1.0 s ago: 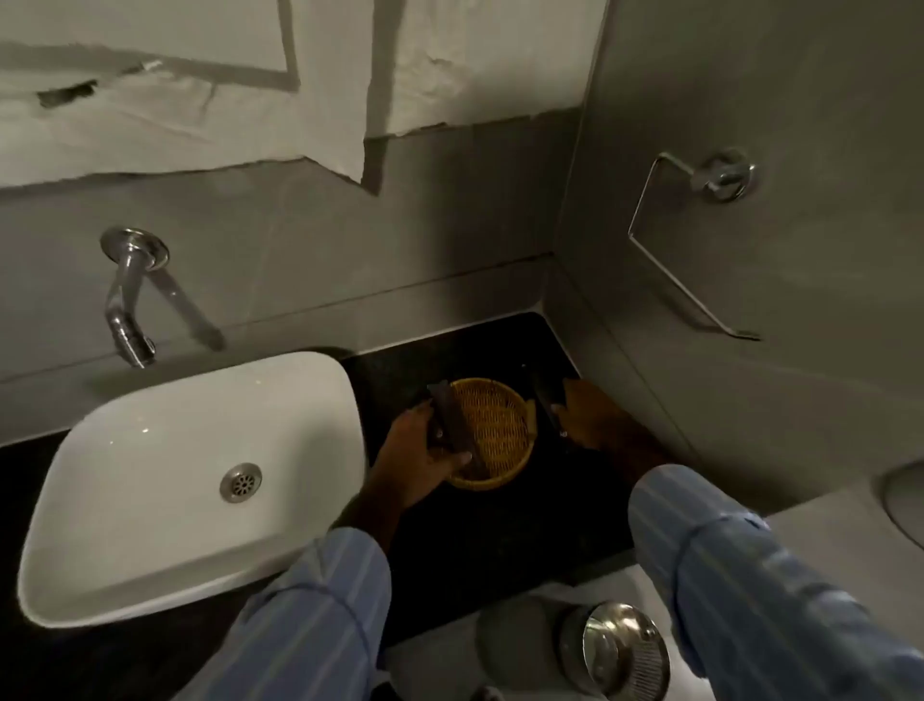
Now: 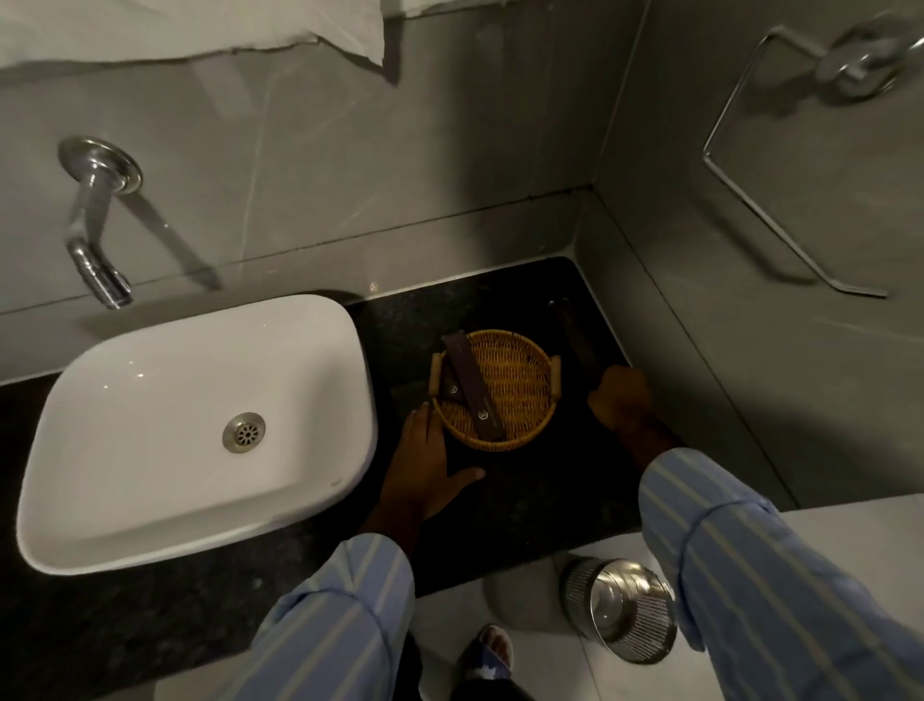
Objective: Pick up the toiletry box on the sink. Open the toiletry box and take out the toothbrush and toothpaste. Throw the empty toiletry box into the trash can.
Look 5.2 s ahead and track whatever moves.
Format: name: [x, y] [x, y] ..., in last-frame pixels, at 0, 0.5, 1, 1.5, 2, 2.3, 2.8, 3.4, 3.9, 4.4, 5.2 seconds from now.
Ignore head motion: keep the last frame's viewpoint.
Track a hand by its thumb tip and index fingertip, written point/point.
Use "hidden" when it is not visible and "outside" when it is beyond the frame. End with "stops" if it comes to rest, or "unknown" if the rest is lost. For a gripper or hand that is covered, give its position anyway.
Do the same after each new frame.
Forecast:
long brown toiletry box: [579, 347] [545, 272] [551, 167] [553, 124] [587, 45] outside outside outside outside [626, 318] [660, 605]
white toothbrush: hidden hidden hidden hidden hidden hidden hidden [529, 53] [495, 78] [584, 311] [683, 590]
small toothpaste tube: hidden hidden hidden hidden hidden hidden [515, 81] [540, 98] [467, 196] [567, 377] [640, 626]
left hand: [485, 469]/[435, 403] [494, 255]/[462, 233] [460, 104]/[476, 111] [468, 4]/[473, 14] [408, 12]/outside [412, 56]/[429, 23] [486, 33]/[512, 39] [535, 83]/[528, 82] [478, 187]/[475, 195] [569, 375]/[566, 373] [651, 633]/[636, 616]
right hand: [600, 393]/[610, 395] [606, 328]/[615, 305] [649, 237]/[641, 202] [658, 191]/[678, 137] outside outside outside outside outside [683, 351]/[670, 361] [743, 667]/[728, 688]

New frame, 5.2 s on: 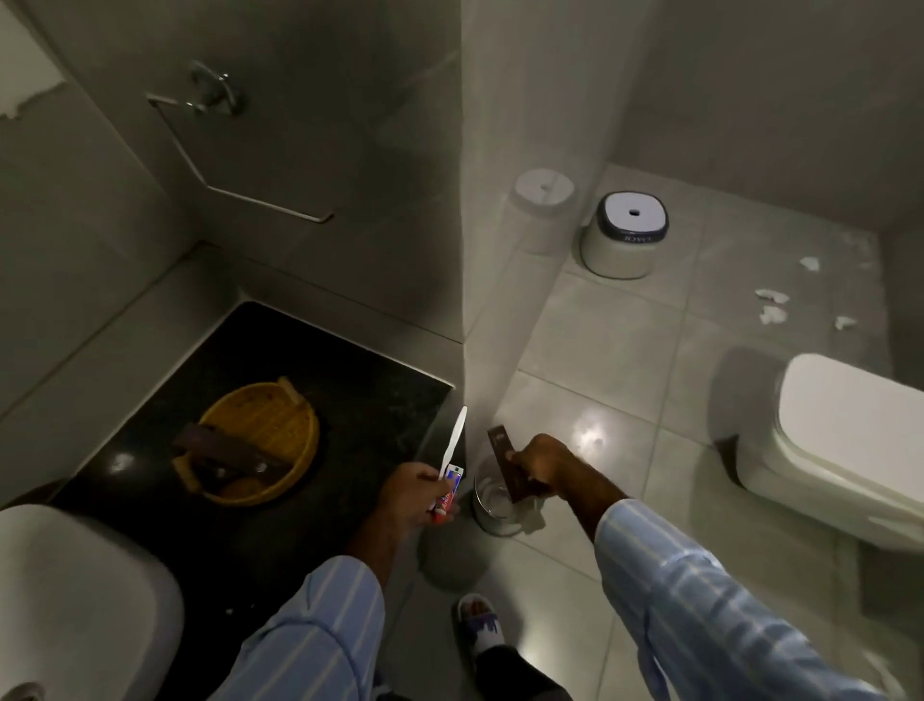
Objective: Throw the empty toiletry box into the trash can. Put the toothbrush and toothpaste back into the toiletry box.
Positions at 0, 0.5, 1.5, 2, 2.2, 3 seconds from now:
long brown toiletry box: [510, 465] [535, 496] [501, 497] [501, 497] hidden hidden
white toothbrush: [452, 445] [471, 449] [401, 401] [269, 373] [250, 380] [271, 398]
small toothpaste tube: [448, 490] [464, 497] [349, 396] [220, 406] [223, 415] [259, 428]
left hand: [452, 486]/[445, 487] [469, 487]/[465, 486] [363, 402]/[345, 389] [214, 411]/[208, 408] [218, 412]/[215, 408] [243, 410]/[241, 406]
right hand: [507, 453]/[514, 471] [538, 466]/[545, 477] [373, 399]/[363, 392] [250, 345]/[254, 349] [231, 349]/[233, 349] [252, 376]/[259, 379]

